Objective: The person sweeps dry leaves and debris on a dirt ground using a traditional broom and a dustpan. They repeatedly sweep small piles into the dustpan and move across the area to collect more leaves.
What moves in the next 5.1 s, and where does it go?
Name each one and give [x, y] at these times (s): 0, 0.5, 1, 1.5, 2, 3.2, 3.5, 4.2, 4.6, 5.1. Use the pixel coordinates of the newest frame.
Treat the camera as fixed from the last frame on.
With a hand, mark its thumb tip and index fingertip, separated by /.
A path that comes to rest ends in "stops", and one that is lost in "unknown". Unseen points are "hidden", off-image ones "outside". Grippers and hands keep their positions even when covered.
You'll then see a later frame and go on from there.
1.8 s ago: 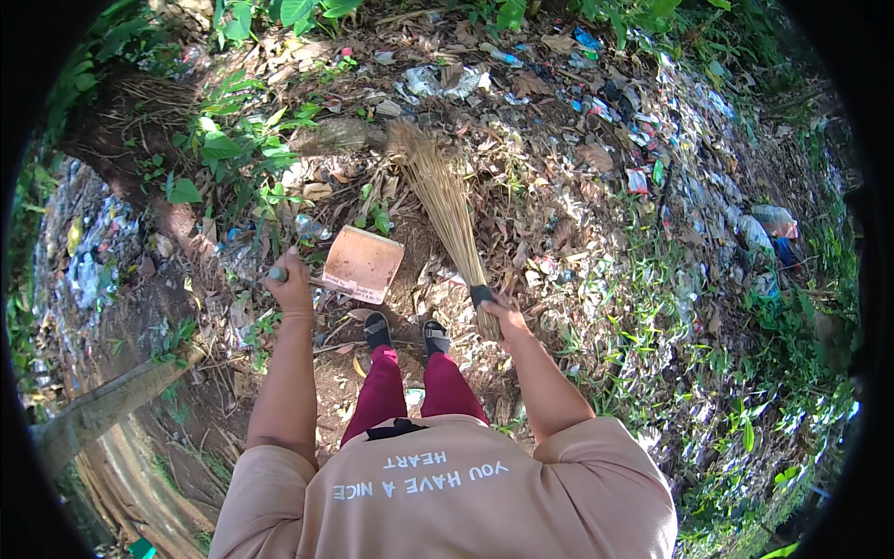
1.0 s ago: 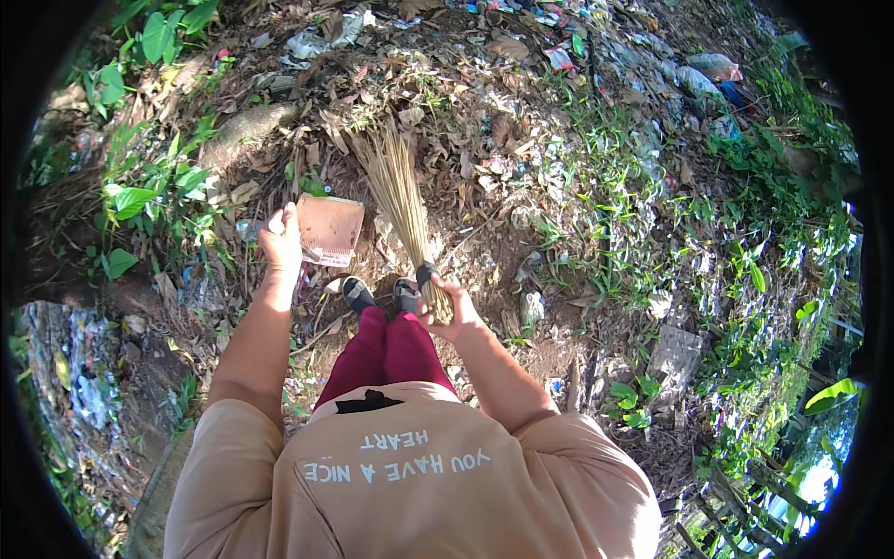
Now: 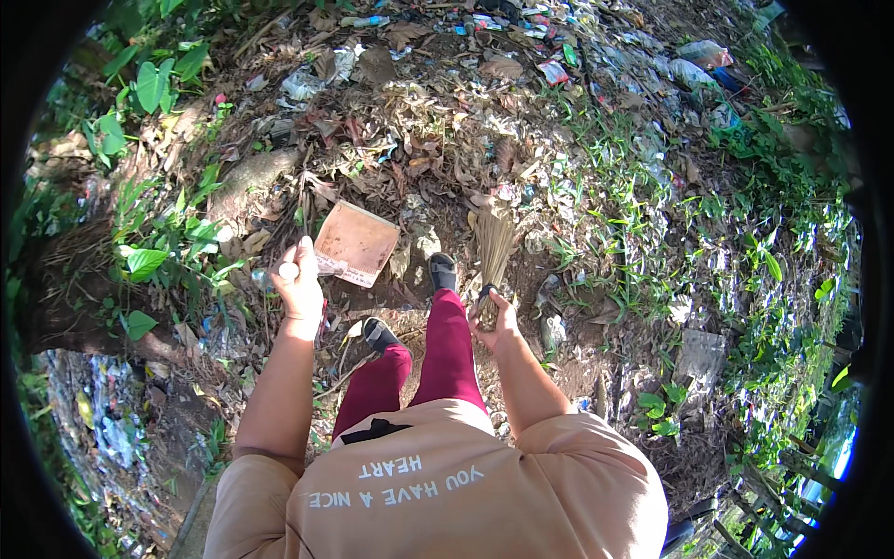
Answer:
straw stick broom: [493, 256] [486, 176] [494, 164] [561, 188] [447, 116] [532, 177] [494, 104] [473, 70] [439, 188] [448, 69]
long-handled pink dustpan: [353, 245] [413, 203] [422, 192] [429, 183] [424, 178] [411, 167] [425, 161] [434, 169] [430, 265] [423, 243]
left hand: [303, 239]/[308, 265] [364, 186]/[367, 206] [360, 175]/[366, 188] [370, 152]/[371, 171] [358, 158]/[361, 167] [351, 142]/[355, 155] [363, 130]/[366, 140] [353, 185]/[364, 202] [358, 291]/[380, 304] [385, 268]/[399, 282]
right hand: [492, 287]/[481, 295] [514, 237]/[507, 247] [489, 195]/[487, 204] [563, 223]/[559, 233] [454, 149]/[452, 157] [516, 185]/[514, 192] [507, 147]/[507, 155] [523, 140]/[519, 147] [465, 191]/[470, 196] [474, 111]/[475, 118]

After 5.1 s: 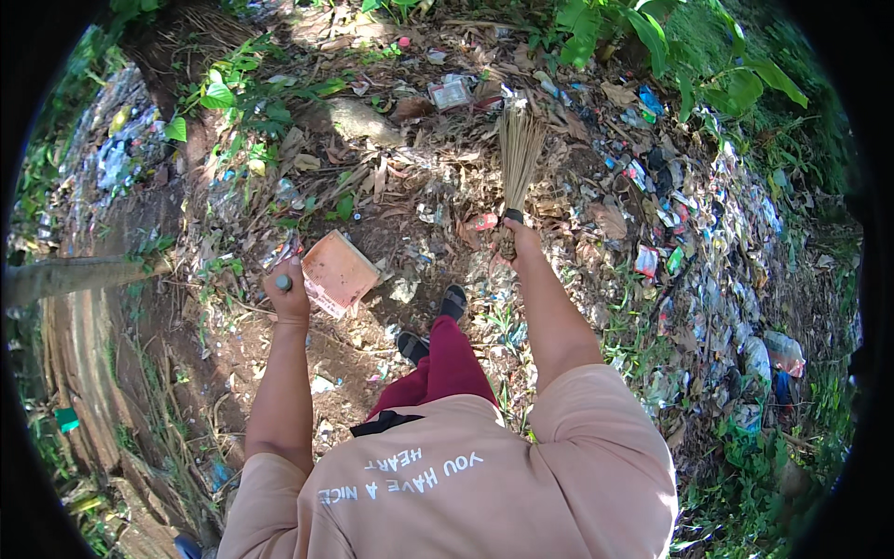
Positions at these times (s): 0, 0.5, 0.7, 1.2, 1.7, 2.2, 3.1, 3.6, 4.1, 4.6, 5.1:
straw stick broom: [518, 170] [500, 213] [493, 171] [478, 149] [544, 201] [528, 181] [460, 168] [200, 350] [171, 400] [129, 398] [111, 404]
long-handled pink dustpan: [337, 274] [361, 226] [371, 219] [376, 204] [390, 203] [390, 199] [314, 232] [195, 389] [151, 456] [110, 451] [100, 446]
left hand: [293, 261]/[296, 280] [312, 219]/[314, 238] [322, 224]/[323, 241] [343, 199]/[340, 217] [363, 180]/[358, 199] [358, 183]/[353, 202] [234, 276]/[246, 291] [174, 480]/[183, 485] [193, 555]/[198, 556] [146, 546]/[149, 544] [129, 533]/[130, 530]
right hand: [505, 223]/[501, 229] [515, 238]/[512, 245] [480, 237]/[476, 245] [471, 199]/[466, 207] [547, 226]/[540, 231] [534, 192]/[528, 197] [456, 208]/[453, 219] [280, 346]/[280, 326] [208, 372]/[210, 353] [137, 359]/[139, 344] [115, 367]/[117, 352]

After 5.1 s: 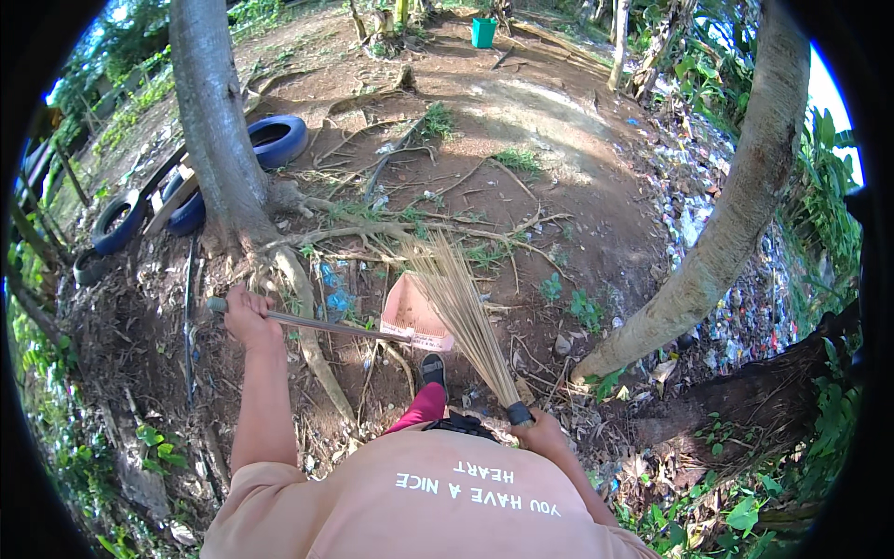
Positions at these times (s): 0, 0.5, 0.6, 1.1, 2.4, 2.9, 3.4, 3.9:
straw stick broom: [471, 328] [488, 235] [491, 218] [507, 165] [459, 84] [454, 58] [464, 49] [478, 39]
long-handled pink dustpan: [415, 316] [446, 179] [456, 163] [480, 118] [443, 56] [452, 44] [463, 33] [470, 26]
left hand: [240, 285]/[243, 307] [323, 143]/[323, 157] [335, 129]/[335, 142] [384, 88]/[385, 97] [386, 46]/[391, 50] [404, 36]/[408, 38] [424, 22]/[425, 25] [440, 15]/[441, 16]
right hand: [511, 432]/[527, 419] [514, 313]/[525, 315] [515, 295]/[526, 299] [539, 210]/[549, 214] [488, 96]/[493, 103] [482, 69]/[484, 73] [480, 57]/[484, 62] [486, 44]/[488, 48]

